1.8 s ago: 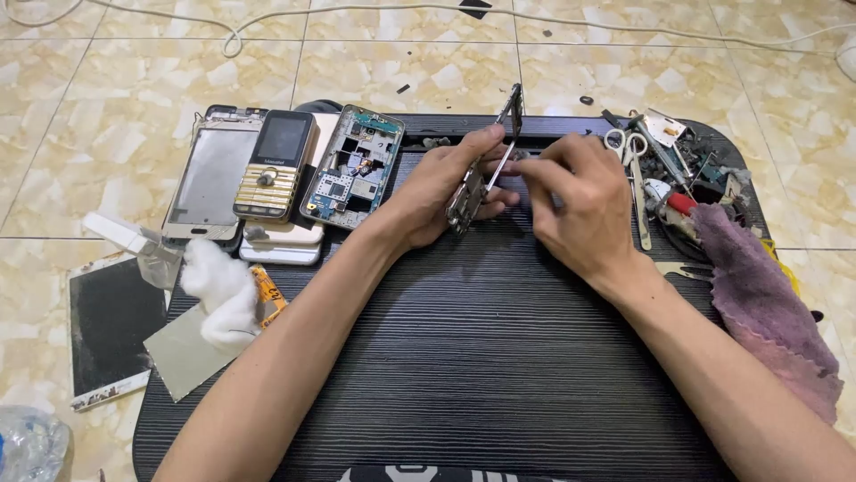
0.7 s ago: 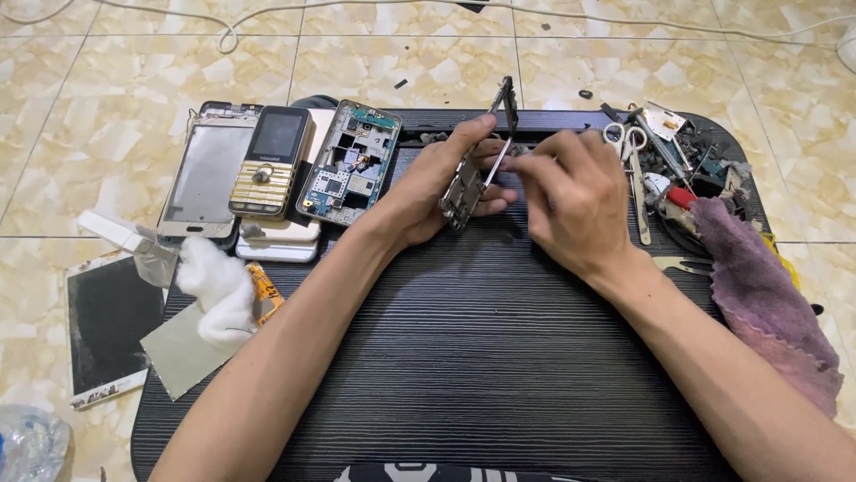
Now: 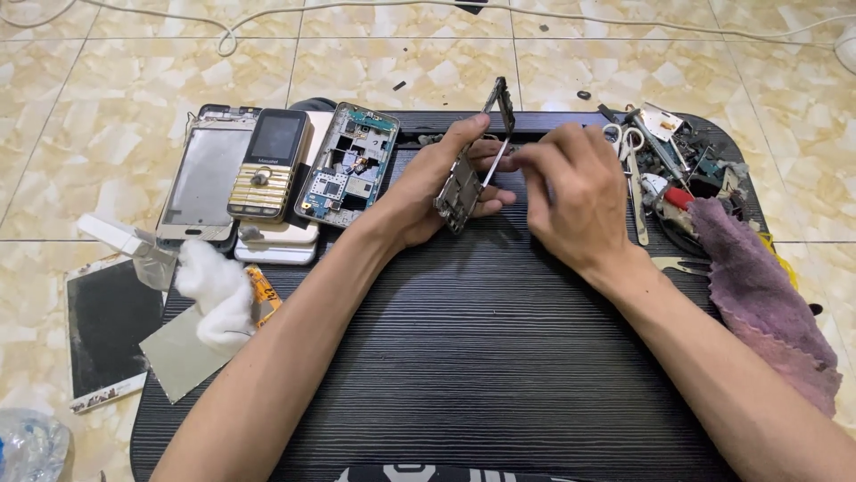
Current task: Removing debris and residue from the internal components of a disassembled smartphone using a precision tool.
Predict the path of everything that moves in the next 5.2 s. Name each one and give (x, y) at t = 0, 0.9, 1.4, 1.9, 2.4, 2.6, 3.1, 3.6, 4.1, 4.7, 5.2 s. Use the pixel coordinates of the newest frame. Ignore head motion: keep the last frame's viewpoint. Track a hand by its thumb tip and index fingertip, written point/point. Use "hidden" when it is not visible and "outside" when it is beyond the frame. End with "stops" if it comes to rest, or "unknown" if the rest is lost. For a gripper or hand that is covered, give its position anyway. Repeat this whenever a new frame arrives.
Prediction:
silver metal tweezers: hidden hidden hidden hidden (517, 152) (513, 157) (513, 159) (508, 159) (509, 161) (509, 161) (505, 168)
left hand: (478, 113)/(506, 148) (493, 126)/(504, 149) (494, 125)/(505, 150) (494, 124)/(506, 152) (500, 128)/(509, 149) (499, 129)/(510, 149) (496, 129)/(510, 149) (502, 125)/(507, 149) (496, 125)/(510, 147) (497, 128)/(506, 144) (503, 131)/(507, 148)

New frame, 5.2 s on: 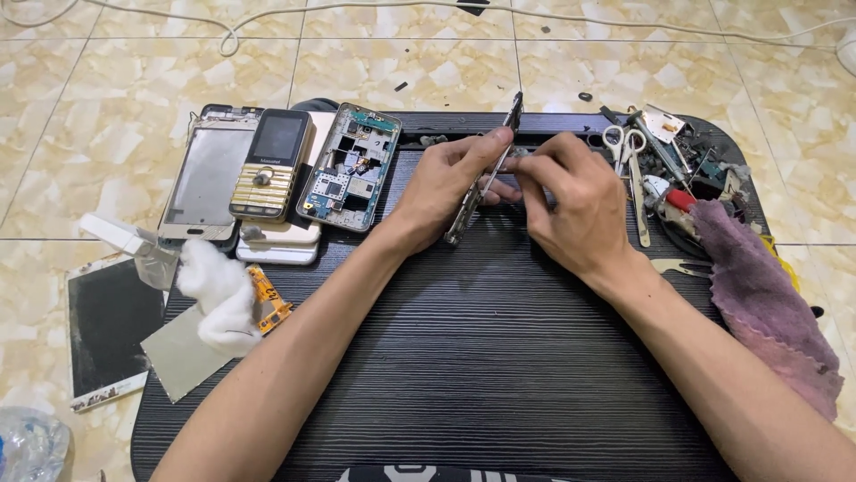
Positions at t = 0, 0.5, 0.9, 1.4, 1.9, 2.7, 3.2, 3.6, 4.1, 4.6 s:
right hand: (523, 166)/(515, 170) (517, 171)/(510, 179) (526, 161)/(515, 167) (526, 159)/(517, 166) (531, 156)/(522, 161) (531, 150)/(524, 157) (534, 153)/(525, 160) (531, 157)/(525, 162) (529, 162)/(518, 167) (525, 163)/(516, 164)

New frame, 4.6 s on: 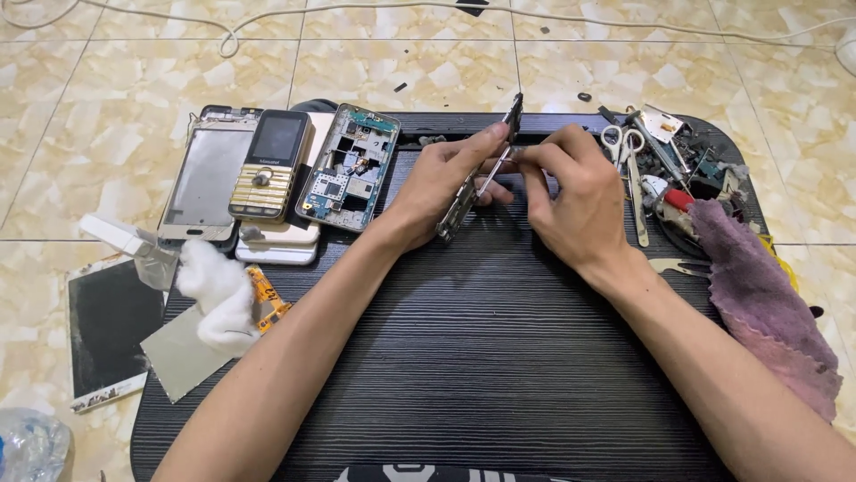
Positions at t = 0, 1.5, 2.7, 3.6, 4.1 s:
right hand: (526, 161)/(517, 162) (526, 161)/(514, 168) (524, 166)/(514, 171) (517, 172)/(512, 177) (514, 175)/(504, 184)

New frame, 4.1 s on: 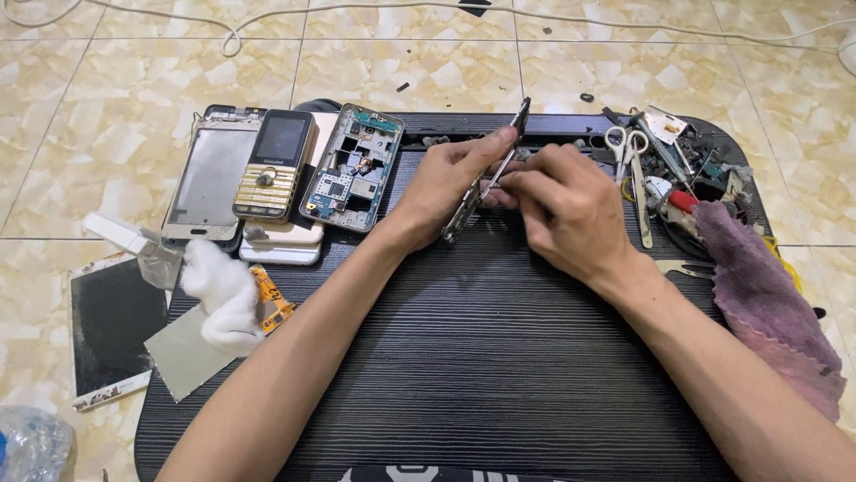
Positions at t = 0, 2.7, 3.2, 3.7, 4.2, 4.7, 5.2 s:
silver metal tweezers: (498, 185) (556, 210) (556, 210) (556, 210) (536, 201) (525, 182) (515, 163)

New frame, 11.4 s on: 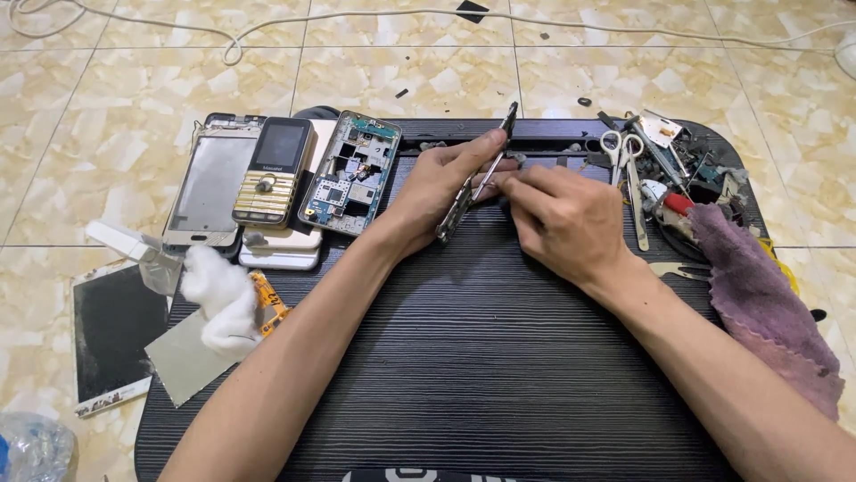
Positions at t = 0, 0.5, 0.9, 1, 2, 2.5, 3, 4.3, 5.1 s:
silver metal tweezers: (494, 185) (494, 185) (498, 173) (498, 173) (492, 179) (493, 178) (492, 185) (522, 166) (520, 167)
right hand: (517, 185)/(505, 192) (517, 184)/(505, 189) (521, 177)/(508, 180) (519, 179)/(507, 181) (517, 182)/(504, 183) (519, 182)/(504, 181) (516, 185)/(501, 187) (536, 163)/(520, 165) (535, 164)/(517, 164)

